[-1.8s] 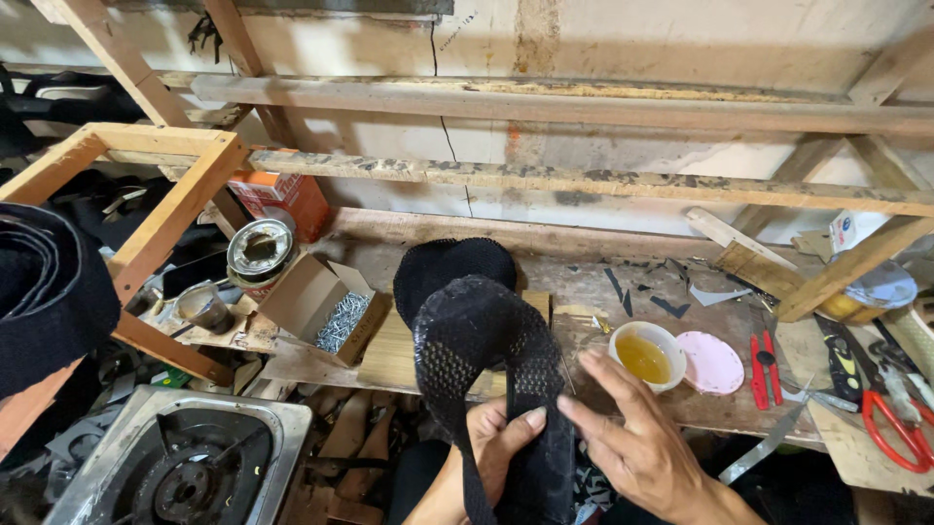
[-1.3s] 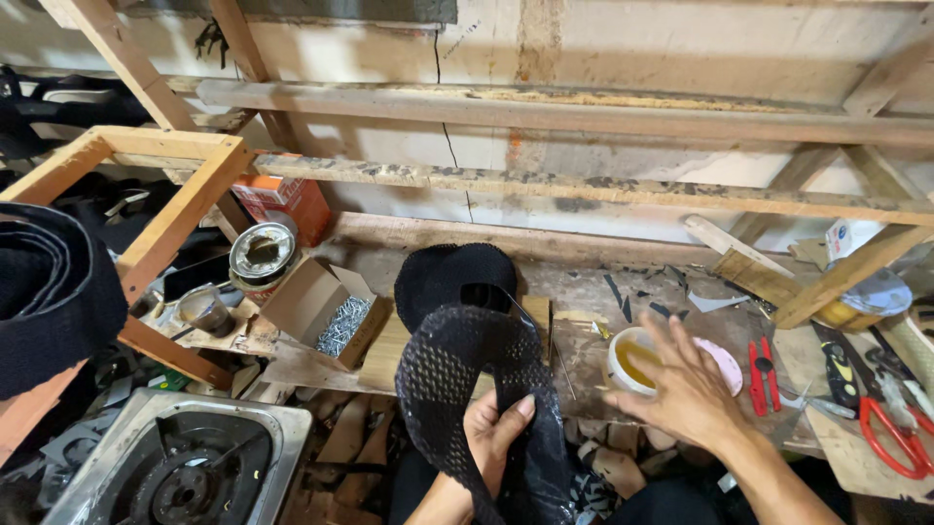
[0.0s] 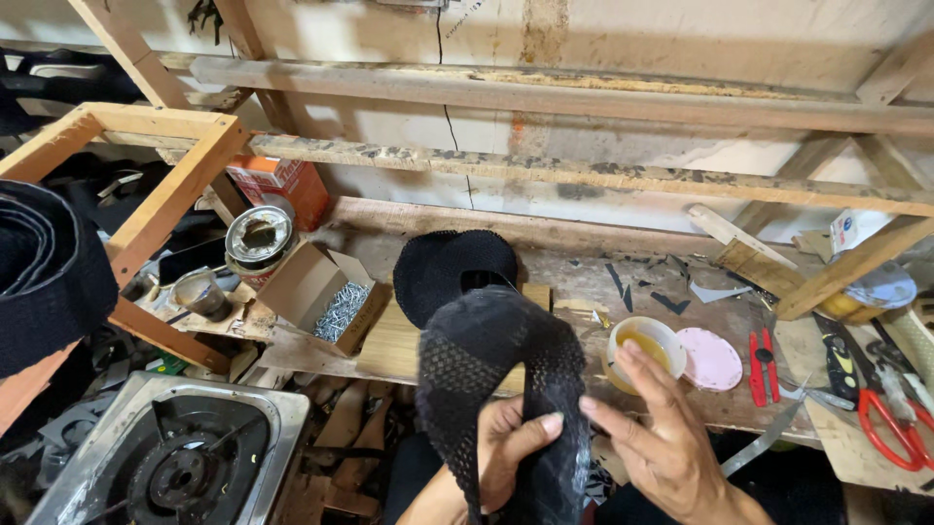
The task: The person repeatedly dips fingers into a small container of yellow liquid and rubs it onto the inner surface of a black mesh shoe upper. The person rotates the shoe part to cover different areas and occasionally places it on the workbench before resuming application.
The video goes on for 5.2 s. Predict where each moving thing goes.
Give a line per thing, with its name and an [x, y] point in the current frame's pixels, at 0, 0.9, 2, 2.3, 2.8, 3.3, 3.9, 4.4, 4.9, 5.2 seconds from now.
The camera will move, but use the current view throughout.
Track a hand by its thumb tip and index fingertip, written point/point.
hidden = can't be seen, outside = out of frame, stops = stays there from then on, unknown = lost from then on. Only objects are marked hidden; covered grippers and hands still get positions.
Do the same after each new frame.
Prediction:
black mesh shoe upper: [504, 365] [461, 377] [490, 401] [471, 400] [492, 388] [603, 465] outside outside hidden hidden
left hand: [555, 422]/[574, 414] [537, 412]/[552, 411] [550, 415]/[571, 415] [543, 411]/[560, 408] [578, 439]/[584, 424] [552, 474]/[572, 453] [511, 381]/[527, 383] [498, 391]/[505, 392] [495, 330]/[491, 313] [500, 361]/[502, 332]
right hand: [611, 421]/[586, 400] [623, 392]/[637, 361] [606, 463]/[587, 448] [616, 476]/[601, 464] [595, 512]/[637, 438] outside/[742, 512] outside outside outside [702, 522]/[705, 489]

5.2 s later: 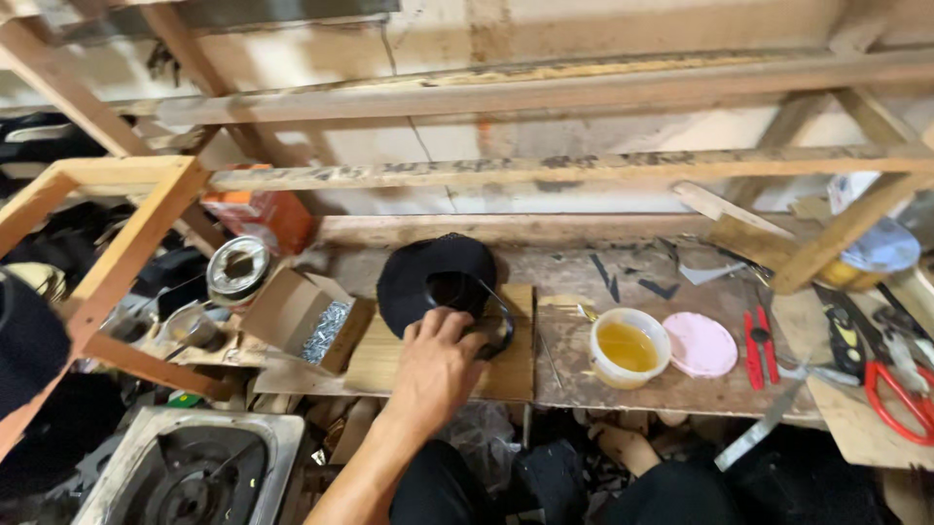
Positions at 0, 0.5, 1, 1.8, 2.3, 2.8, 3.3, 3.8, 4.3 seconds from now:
black mesh shoe upper: [442, 292] [468, 297] [462, 298] [425, 424] [498, 463] [444, 448] [506, 464] [519, 463] [523, 464]
left hand: [482, 366]/[481, 337] [403, 311]/[411, 289] [392, 303]/[402, 280] [339, 442]/[347, 406] [473, 434]/[478, 406] [461, 417]/[463, 400] [524, 439]/[522, 440] [520, 444]/[524, 419] [508, 432]/[517, 407]
right hand: [721, 511]/[723, 476] [672, 443]/[667, 408] [514, 382]/[536, 319] [464, 359]/[467, 287] [521, 451]/[519, 389] [613, 383]/[630, 347] [577, 448]/[572, 394] [578, 440]/[565, 409] [584, 447]/[558, 422]

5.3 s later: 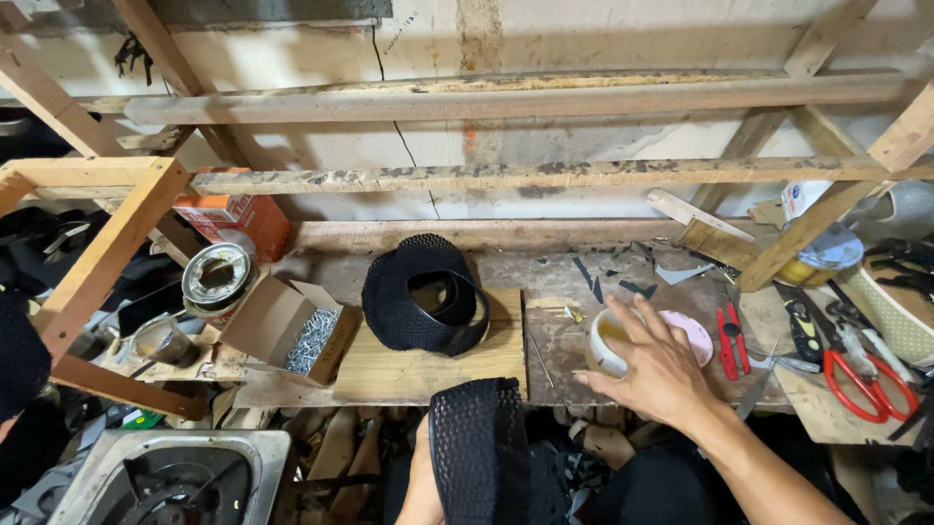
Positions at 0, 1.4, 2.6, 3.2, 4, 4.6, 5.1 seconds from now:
black mesh shoe upper: [479, 452] [507, 454] [497, 460] [499, 456] [501, 451] [504, 453] [510, 455]
left hand: [450, 409]/[466, 399] [489, 408]/[508, 400] [508, 406]/[517, 398] [486, 419]/[497, 393] [495, 399]/[504, 383] [513, 413]/[520, 393] [520, 416]/[528, 398]
right hand: [587, 386]/[602, 343] [566, 456]/[543, 420] [572, 434]/[564, 391] [607, 401]/[606, 390] [586, 454]/[554, 440] [600, 381]/[611, 331] [592, 456]/[573, 423]

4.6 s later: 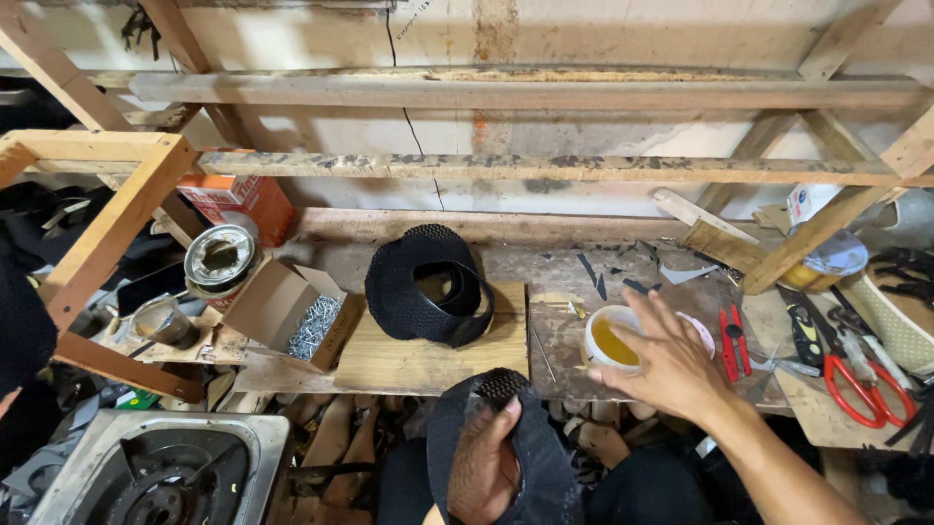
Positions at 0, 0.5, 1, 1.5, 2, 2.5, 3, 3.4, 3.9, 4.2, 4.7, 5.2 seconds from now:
black mesh shoe upper: [504, 445] [509, 447] [513, 455] [510, 444] [488, 441] [510, 448] [504, 445] [494, 444] [504, 442] [494, 447] [497, 441] [478, 441]
left hand: [513, 406]/[521, 387] [521, 409]/[529, 391] [516, 408]/[516, 396] [524, 412]/[537, 424] [515, 427]/[531, 432] [547, 441]/[559, 443] [534, 427]/[553, 422] [523, 413]/[536, 412] [538, 432]/[550, 438] [529, 427]/[547, 424] [533, 428]/[545, 448] [509, 437]/[516, 457]
right hand: [600, 377]/[613, 328] [591, 450]/[573, 417] [591, 436]/[568, 414] [576, 449]/[562, 393] [614, 368]/[624, 349] [592, 440]/[561, 416] [602, 446]/[572, 434] [603, 449]/[582, 441] [588, 433]/[564, 401] [603, 446]/[572, 428] [583, 465]/[564, 413] [616, 368]/[629, 367]

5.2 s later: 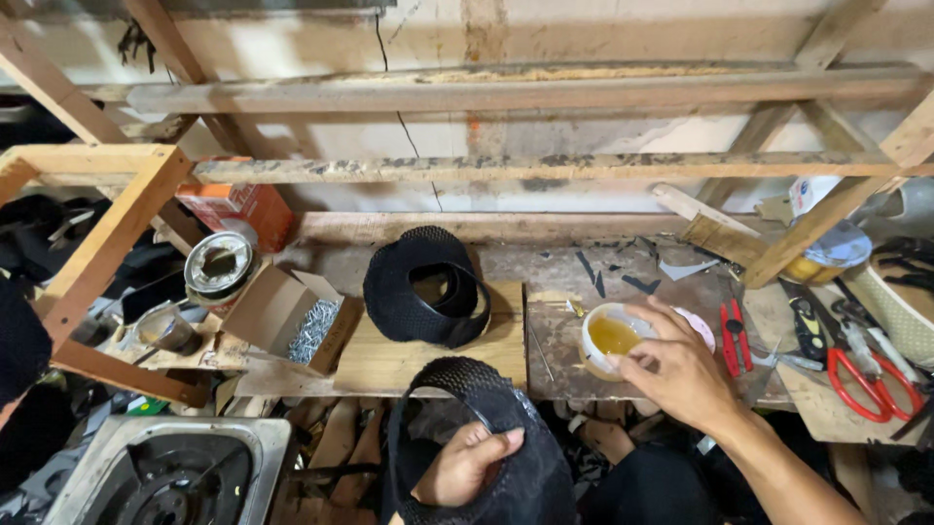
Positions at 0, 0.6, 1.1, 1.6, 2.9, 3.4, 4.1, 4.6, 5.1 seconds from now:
black mesh shoe upper: [479, 442] [504, 439] [496, 442] [492, 445] [506, 466] [486, 466] [500, 475] [490, 463] [496, 452]
left hand: [509, 437]/[516, 457] [534, 433]/[559, 428] [523, 422]/[546, 431] [534, 431]/[552, 448] [534, 456]/[533, 476] [518, 453]/[534, 456] [541, 488]/[537, 510] [530, 460]/[534, 481] [493, 431]/[502, 404]
right hand: [616, 366]/[629, 364] [599, 451]/[566, 425] [610, 444]/[587, 428] [591, 441]/[578, 397] [586, 454]/[566, 400] [613, 375]/[620, 364] [596, 434]/[566, 415] [608, 423]/[574, 405] [618, 373]/[628, 368]

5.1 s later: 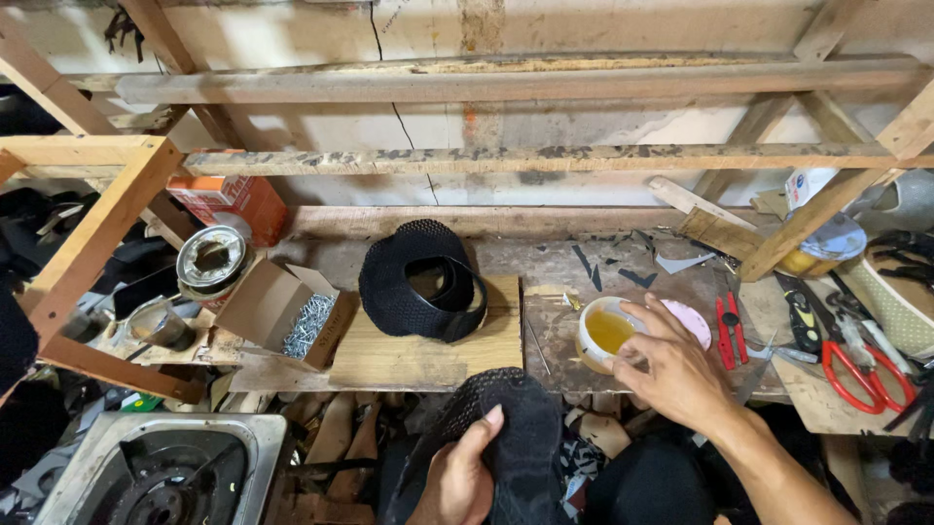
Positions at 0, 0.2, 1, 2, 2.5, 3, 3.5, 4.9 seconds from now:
black mesh shoe upper: [493, 445] [495, 446] [503, 454] [488, 438] [507, 448] [507, 445] [523, 437] [516, 435]
left hand: [490, 425]/[499, 397] [493, 423]/[511, 406] [497, 471]/[506, 441] [484, 411]/[499, 392] [496, 450]/[502, 420] [496, 435]/[509, 412] [525, 416]/[535, 409] [511, 431]/[523, 402]
right hand: [614, 366]/[624, 361] [595, 413]/[580, 381] [590, 431]/[561, 413] [605, 395]/[605, 384] [587, 420]/[555, 397] [597, 417]/[571, 392] [575, 433]/[569, 373] [598, 428]/[567, 409]

